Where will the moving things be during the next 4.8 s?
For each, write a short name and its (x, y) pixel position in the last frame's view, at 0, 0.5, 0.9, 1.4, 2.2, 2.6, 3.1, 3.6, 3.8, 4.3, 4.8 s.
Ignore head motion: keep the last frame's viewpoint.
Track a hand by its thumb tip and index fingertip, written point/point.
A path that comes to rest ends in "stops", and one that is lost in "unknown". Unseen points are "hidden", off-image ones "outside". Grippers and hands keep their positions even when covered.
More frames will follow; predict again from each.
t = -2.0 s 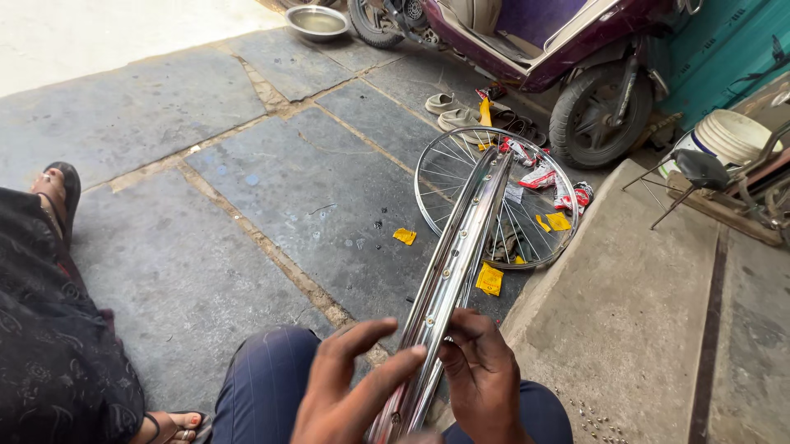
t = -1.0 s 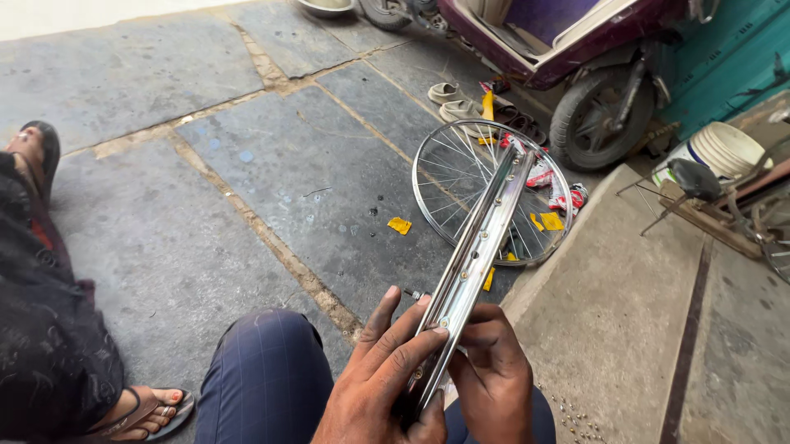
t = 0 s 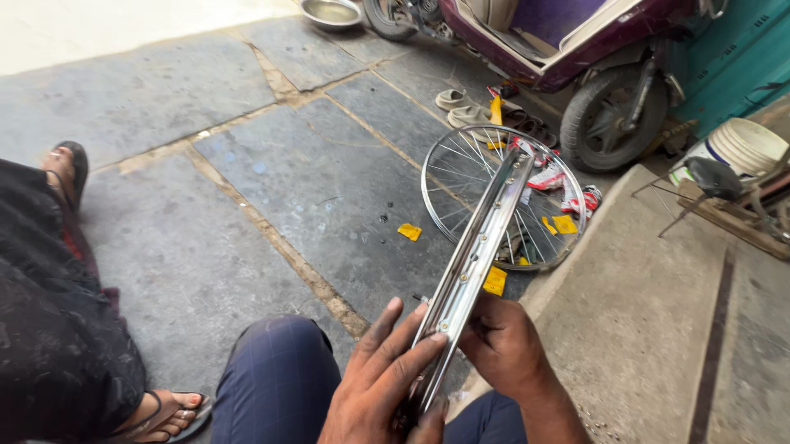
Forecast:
chrome spoked bicycle wheel: (476, 265) (471, 259) (471, 249) (464, 247) (463, 251) (455, 259) (460, 261) (457, 259) (453, 258) (461, 262) (449, 259)
left hand: (430, 403)/(432, 344) (420, 379)/(422, 350) (417, 380)/(424, 313) (414, 353)/(414, 313) (406, 392)/(417, 317) (394, 400)/(413, 323) (398, 397)/(418, 324) (393, 401)/(414, 325) (391, 400)/(414, 325) (407, 390)/(405, 347) (400, 395)/(415, 309)
right hand: (456, 317)/(454, 304) (455, 326)/(473, 317) (449, 314)/(454, 296) (442, 321)/(448, 298) (418, 324)/(413, 293) (400, 323)/(398, 296) (411, 341)/(409, 308) (412, 350)/(417, 301) (430, 343)/(431, 311) (435, 352)/(441, 330) (429, 327)/(455, 305)

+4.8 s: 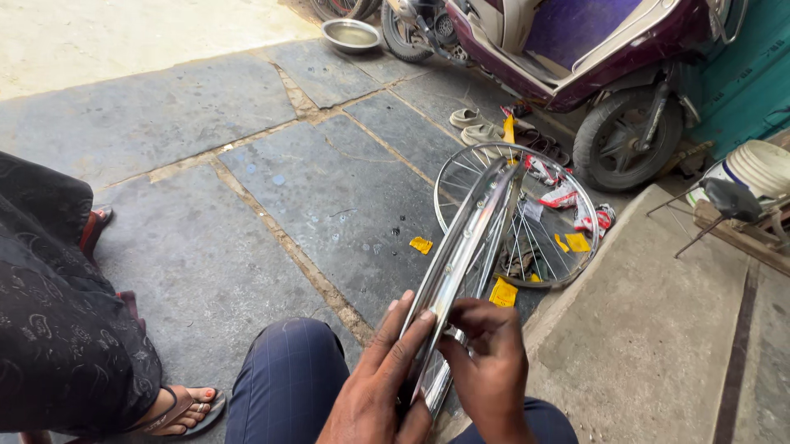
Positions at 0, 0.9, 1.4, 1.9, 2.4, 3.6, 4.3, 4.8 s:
chrome spoked bicycle wheel: (462, 269) (468, 269) (475, 273) (483, 274) (475, 279) (479, 276) (487, 269) (474, 260)
left hand: (412, 398)/(428, 315) (406, 406)/(432, 325) (424, 385)/(402, 305) (412, 397)/(415, 306) (408, 407)/(413, 316) (411, 408)/(425, 384) (441, 388)/(459, 303) (416, 387)/(437, 305)
right hand: (441, 335)/(467, 313) (447, 337)/(465, 321) (448, 322)/(483, 302) (462, 315)/(487, 298) (464, 324)/(465, 309) (472, 284)/(458, 277) (472, 311)/(473, 295) (441, 307)/(451, 275)

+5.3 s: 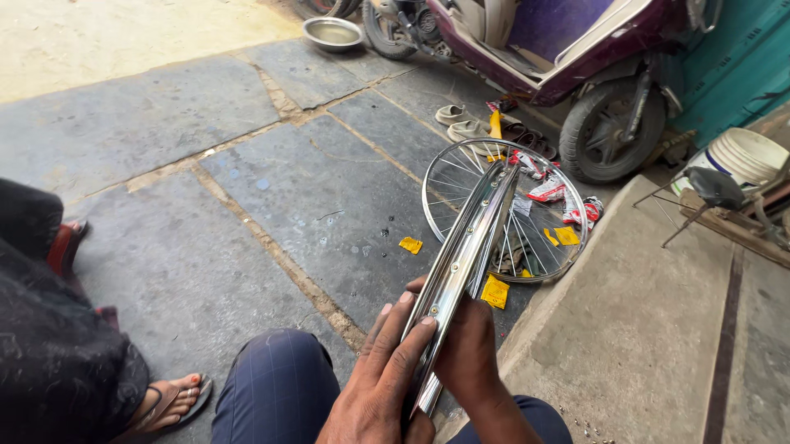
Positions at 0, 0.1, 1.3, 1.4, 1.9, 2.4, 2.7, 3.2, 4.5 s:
chrome spoked bicycle wheel: (467, 265) (467, 267) (464, 268) (464, 273) (470, 267) (468, 273) (465, 270) (465, 274) (464, 283)
small metal spoke wrench: hidden hidden hidden hidden hidden hidden (454, 337) hidden (448, 362)
left hand: (407, 407)/(426, 322) (404, 405)/(426, 317) (410, 404)/(430, 321) (406, 404)/(428, 319) (406, 417)/(431, 324) (402, 414)/(405, 311) (404, 411)/(391, 306) (401, 412)/(395, 308) (414, 408)/(422, 344)
right hand: (420, 313)/(418, 292) (429, 330)/(437, 299) (428, 313)/(426, 293) (430, 321)/(422, 297) (429, 321)/(430, 294) (429, 313)/(423, 294) (445, 340)/(451, 305) (408, 322)/(413, 288) (441, 363)/(449, 349)

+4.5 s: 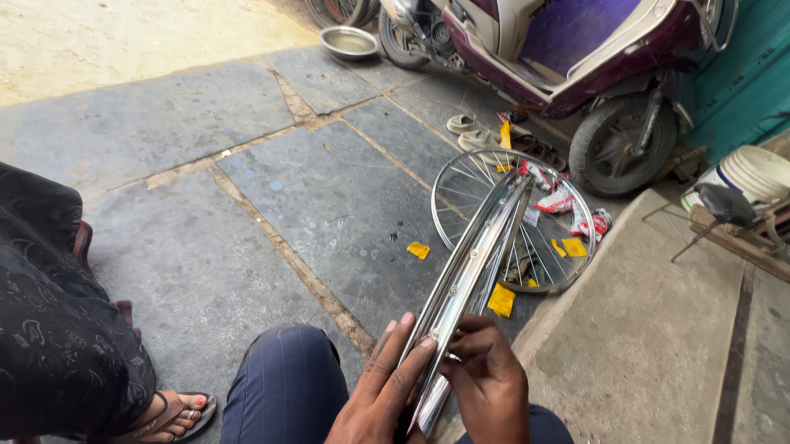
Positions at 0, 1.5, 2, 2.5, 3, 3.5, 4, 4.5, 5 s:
left hand: (418, 402)/(428, 340) (404, 418)/(425, 331) (401, 418)/(421, 330) (396, 423)/(409, 330) (410, 419)/(392, 358) (406, 418)/(415, 364) (408, 426)/(430, 329) (412, 421)/(435, 340) (408, 420)/(430, 341)
right hand: (446, 359)/(454, 346) (447, 327)/(457, 314) (442, 342)/(442, 322) (443, 361)/(448, 336) (455, 342)/(458, 321) (432, 344)/(451, 327) (447, 326)/(437, 315) (424, 350)/(426, 316) (439, 364)/(449, 318)

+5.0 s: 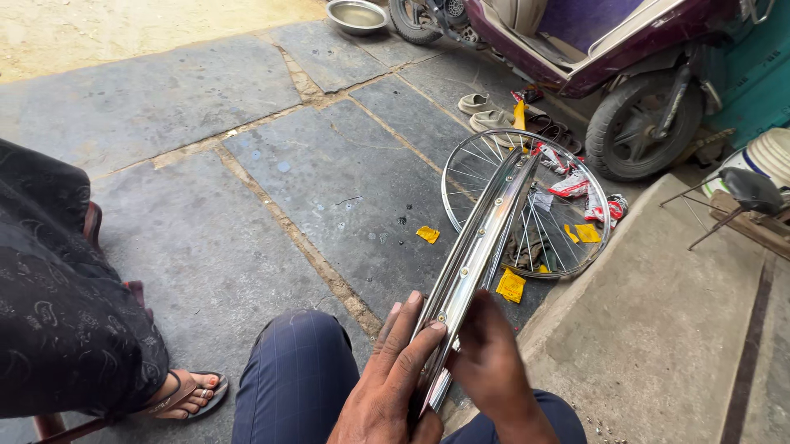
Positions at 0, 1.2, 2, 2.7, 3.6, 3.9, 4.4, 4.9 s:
chrome spoked bicycle wheel: (478, 261) (476, 267) (477, 260) (477, 254) (468, 263) (465, 259) (471, 263) (459, 262)
small metal spoke wrench: hidden hidden hidden (459, 313) (452, 325) (449, 329) hidden hidden
left hand: (417, 404)/(438, 326) (418, 403)/(436, 330) (422, 389)/(431, 326) (417, 390)/(431, 319) (417, 395)/(427, 323) (420, 397)/(429, 326) (411, 399)/(429, 327) (416, 376)/(419, 323)
right hand: (447, 348)/(457, 303) (425, 331)/(420, 305) (436, 355)/(438, 332) (449, 319)/(459, 303) (447, 312)/(436, 298) (437, 339)/(442, 318) (420, 335)/(434, 330) (441, 314)/(434, 299)

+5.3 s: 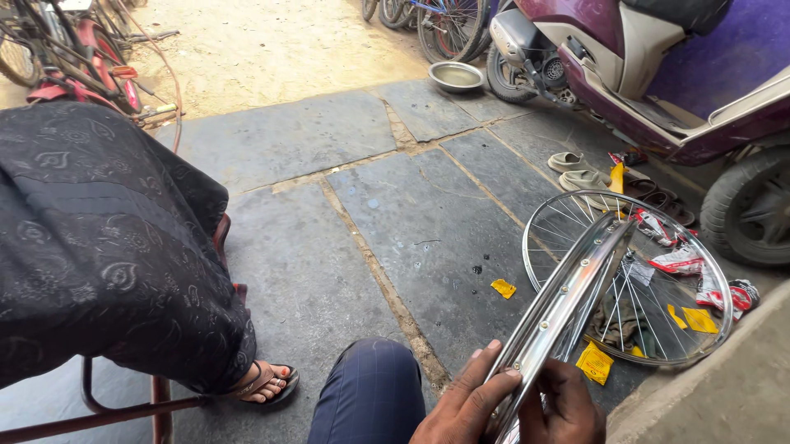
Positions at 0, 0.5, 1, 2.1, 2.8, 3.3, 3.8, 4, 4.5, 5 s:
chrome spoked bicycle wheel: (565, 311) (567, 297) (568, 292) (580, 294) (590, 300) (628, 323) (641, 337) (640, 336) (647, 350) (648, 351)
left hand: (507, 405)/(514, 370) (503, 392)/(509, 369) (512, 388)/(519, 354) (521, 393)/(528, 360) (539, 402)/(549, 369) (573, 440)/(590, 389) outside/(597, 405) outside/(596, 405) outside/(599, 415) outside/(597, 417)
right hand: (523, 379)/(538, 363) (539, 369)/(539, 349) (521, 365)/(544, 333) (542, 373)/(564, 351) (566, 361)/(554, 337) (582, 362)/(562, 337) (555, 406)/(564, 353) (553, 407)/(568, 357) (557, 413)/(568, 363) (557, 417)/(558, 365)

